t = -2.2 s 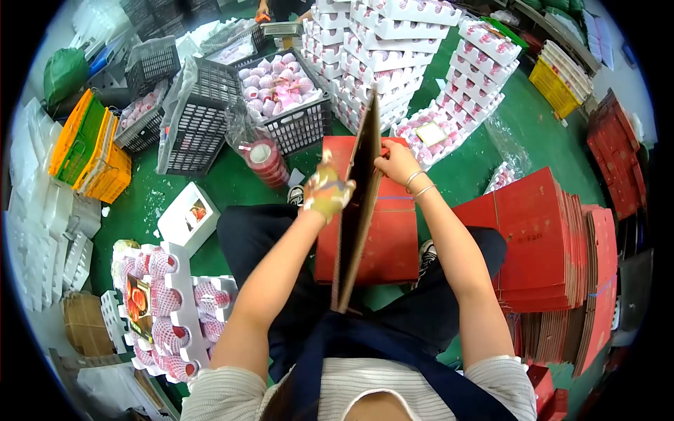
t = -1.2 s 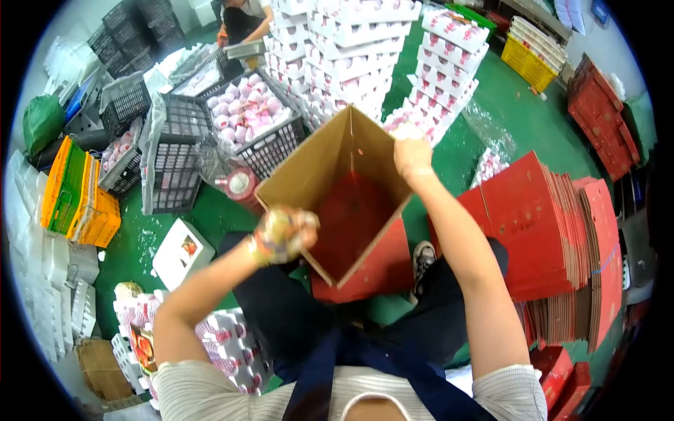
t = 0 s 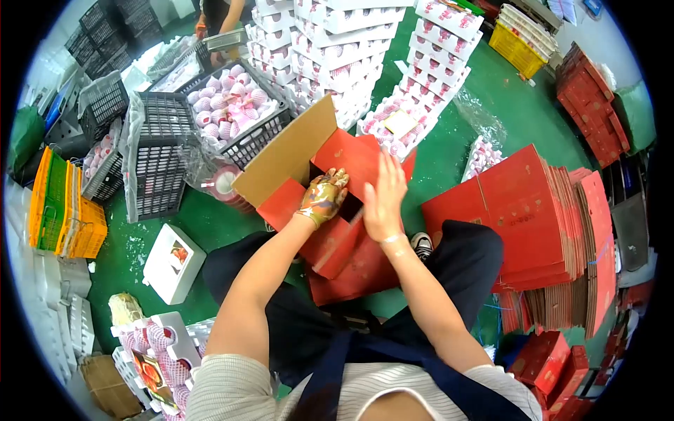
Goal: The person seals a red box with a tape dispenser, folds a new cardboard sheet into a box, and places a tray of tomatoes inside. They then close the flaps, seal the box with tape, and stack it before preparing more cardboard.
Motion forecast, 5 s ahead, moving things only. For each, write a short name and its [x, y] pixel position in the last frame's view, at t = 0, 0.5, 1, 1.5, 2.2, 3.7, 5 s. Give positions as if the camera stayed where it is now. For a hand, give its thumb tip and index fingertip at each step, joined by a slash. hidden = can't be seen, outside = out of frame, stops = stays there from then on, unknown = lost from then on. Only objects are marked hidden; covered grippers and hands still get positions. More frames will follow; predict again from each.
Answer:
red cardboard box: [321, 200] [335, 197] [345, 203] [365, 237] [376, 231] [329, 221] [327, 228]
blue tape dispenser with red tape: hidden [471, 304] [471, 304] [471, 304] [471, 304] [351, 181] [361, 194]
left hand: [339, 191]/[344, 177] [298, 127]/[311, 126] [343, 213]/[345, 183] [354, 227]/[362, 203] [359, 240]/[364, 215] [322, 204]/[321, 202] [335, 189]/[323, 179]
right hand: [366, 188]/[380, 159] [334, 180]/[348, 158] [381, 165]/[392, 151] [412, 203]/[423, 206] [488, 281]/[493, 268] [362, 182]/[357, 171] [377, 193]/[375, 184]

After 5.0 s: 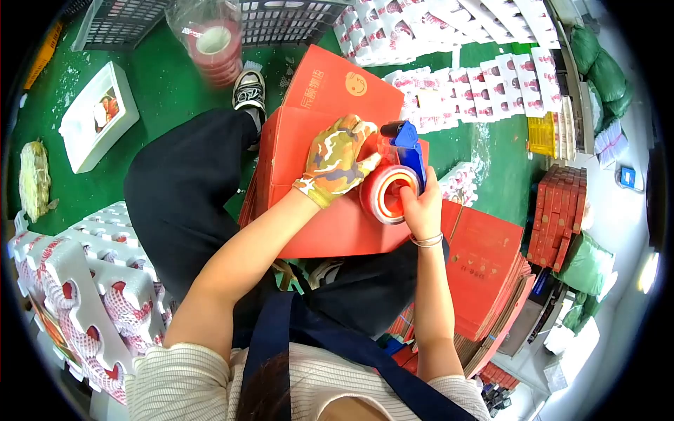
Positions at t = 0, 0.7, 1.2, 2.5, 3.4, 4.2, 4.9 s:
red cardboard box: [337, 195] [342, 189] [336, 180] [336, 186] [351, 209] [358, 213] [350, 204]
blue tape dispenser with red tape: [395, 177] [433, 179] [389, 92] [390, 112] [369, 239] [344, 276] [440, 231]
left hand: [377, 155]/[371, 132] [376, 158]/[367, 147] [359, 184]/[354, 174] [340, 215]/[353, 191] [349, 204]/[347, 197] [354, 216]/[376, 199] [334, 277]/[357, 272]
right hand: [409, 186]/[413, 175] [452, 176]/[445, 147] [396, 70]/[393, 67] [396, 96]/[392, 91] [380, 277]/[401, 248] [352, 303]/[368, 283] [449, 263]/[453, 249]

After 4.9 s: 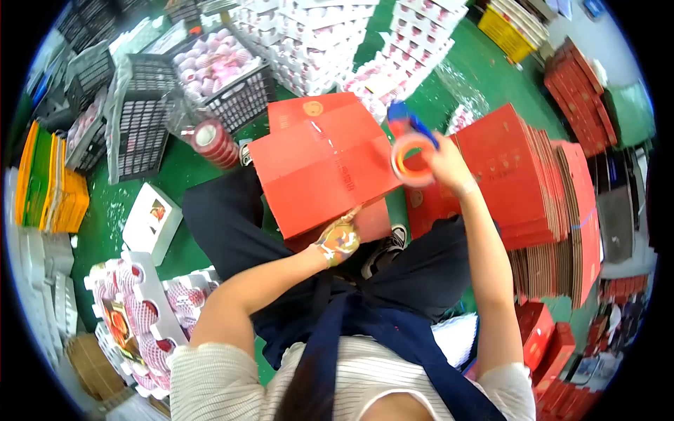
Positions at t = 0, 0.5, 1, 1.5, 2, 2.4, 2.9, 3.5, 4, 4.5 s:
red cardboard box: [324, 168] [344, 190] [365, 180] [320, 175] [309, 168] [314, 166] [320, 170] [316, 167] [312, 167] [320, 173]
blue tape dispenser with red tape: [412, 147] [392, 216] [435, 205] [304, 108] [296, 113] [295, 111] [289, 92] [288, 114] [290, 109] [294, 109]
left hand: [352, 233]/[367, 219] [317, 141]/[303, 126] [357, 192]/[363, 166] [349, 187]/[348, 165] [340, 179]/[340, 159] [344, 179]/[346, 163] [348, 184]/[350, 165] [349, 183]/[347, 163] [345, 180]/[340, 159] [345, 177]/[353, 169]
right hand: [422, 157]/[422, 147] [398, 225]/[401, 214] [443, 213]/[458, 200] [304, 96]/[300, 89] [289, 106]/[295, 105] [291, 105]/[295, 102] [283, 90]/[290, 85] [282, 108]/[292, 102] [285, 101]/[292, 98] [289, 101]/[297, 100]

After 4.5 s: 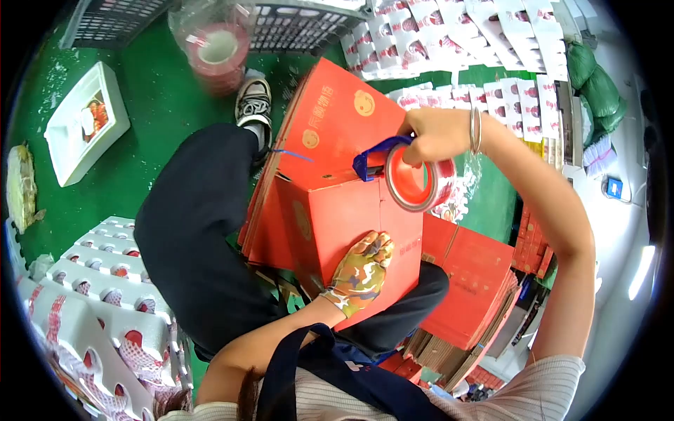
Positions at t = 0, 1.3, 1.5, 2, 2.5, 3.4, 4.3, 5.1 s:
red cardboard box: [355, 234] [365, 248] [359, 248] [359, 248] [356, 225] [352, 248] [391, 284] [397, 283]
blue tape dispenser with red tape: [406, 172] [449, 244] [450, 238] [431, 198] [425, 177] [402, 225] [407, 302] [408, 340]
left hand: [379, 256]/[390, 250] [390, 254]/[392, 240] [373, 187]/[391, 207] [368, 92]/[369, 97] [346, 137]/[343, 142] [373, 280]/[384, 255] [362, 225]/[378, 215] [378, 289]/[401, 269]
right hand: [414, 161]/[415, 157] [462, 263]/[465, 214] [464, 262]/[470, 211] [450, 226]/[453, 168] [441, 180]/[430, 144] [420, 231]/[411, 184] [404, 321]/[417, 296] [403, 355]/[419, 337]

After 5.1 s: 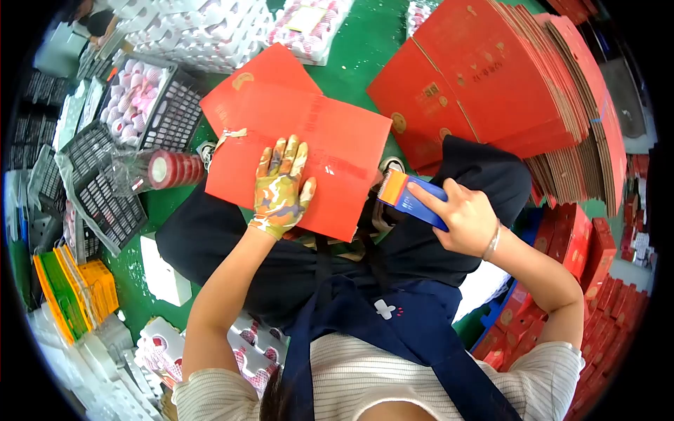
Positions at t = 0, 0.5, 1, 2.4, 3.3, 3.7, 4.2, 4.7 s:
red cardboard box: [298, 161] [308, 157] [292, 160] [271, 145] [230, 227] stops
blue tape dispenser with red tape: [411, 200] [426, 196] [399, 168] outside hidden hidden hidden hidden
foam tray of netted tomatoes: [163, 358] [163, 358] [163, 358] hidden [201, 357] [197, 351] [213, 372] [192, 369]
left hand: [310, 180]/[304, 146] [313, 180]/[319, 152] [349, 167]/[353, 183] [236, 203]/[230, 193] outside/[227, 415] outside [225, 414]/[222, 419] [170, 409]/[161, 411]
right hand: [441, 223]/[414, 186] [445, 215]/[426, 189] [400, 169]/[405, 167] [468, 23]/[468, 26] [130, 269]/[111, 260] [146, 345]/[138, 333] [180, 353]/[169, 354] [237, 366]/[216, 362]

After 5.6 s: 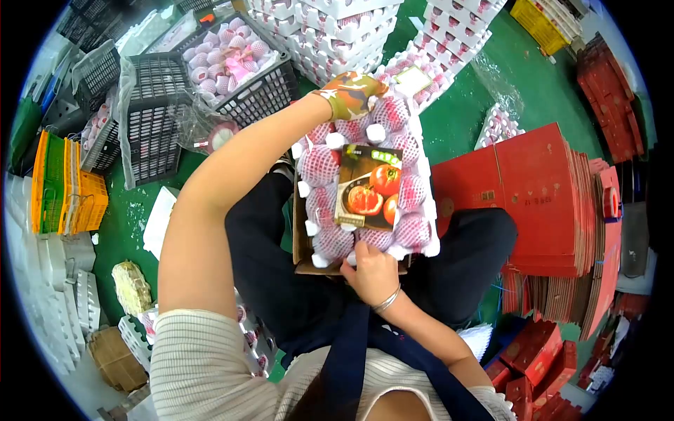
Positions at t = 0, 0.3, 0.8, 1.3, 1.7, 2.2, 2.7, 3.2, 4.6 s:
red cardboard box: [316, 247] [316, 247] [316, 247] [316, 247] [357, 191] [356, 189] [363, 193] [352, 190] [357, 197]
foam tray of netted tomatoes: [366, 184] [363, 192] [369, 197] [356, 195] stops
left hand: [372, 102]/[381, 93] [378, 108]/[391, 99] [378, 128]/[379, 126] [367, 140]/[362, 136] [310, 164]/[291, 144] [309, 177]/[300, 163] [337, 174]/[313, 151] [303, 184]/[295, 155] [348, 146]/[336, 128]
right hand: [346, 263]/[360, 259] [338, 269]/[354, 265] [347, 259]/[359, 253] [342, 246]/[341, 236] [361, 182]/[380, 152] [315, 191]/[318, 160] [388, 283]/[393, 277] [412, 202]/[434, 178] [324, 128]/[327, 119]

